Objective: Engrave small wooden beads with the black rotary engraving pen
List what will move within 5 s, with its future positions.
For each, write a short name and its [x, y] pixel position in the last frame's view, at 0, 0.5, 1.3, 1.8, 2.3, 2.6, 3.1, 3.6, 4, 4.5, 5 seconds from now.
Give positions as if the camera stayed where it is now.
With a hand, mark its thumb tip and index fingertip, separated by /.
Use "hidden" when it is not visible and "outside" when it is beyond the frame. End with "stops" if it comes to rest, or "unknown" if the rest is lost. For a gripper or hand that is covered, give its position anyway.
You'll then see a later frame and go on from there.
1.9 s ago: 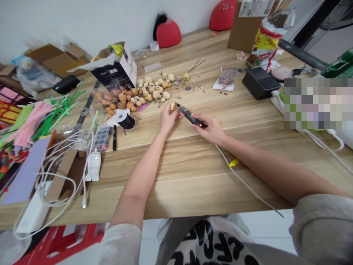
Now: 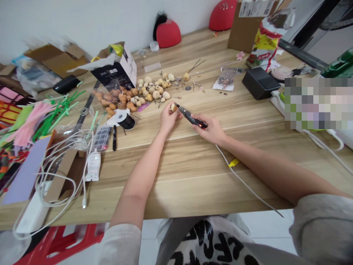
left hand: [182, 108]/[178, 104] [182, 108]/[178, 103] [182, 108]/[179, 103] [182, 108]/[178, 103] [183, 108]/[179, 103] [183, 108]/[179, 104] [182, 109]/[178, 102] [175, 102]/[175, 99] [171, 102]/[171, 98] [173, 102]/[170, 99] [175, 103]/[173, 100]

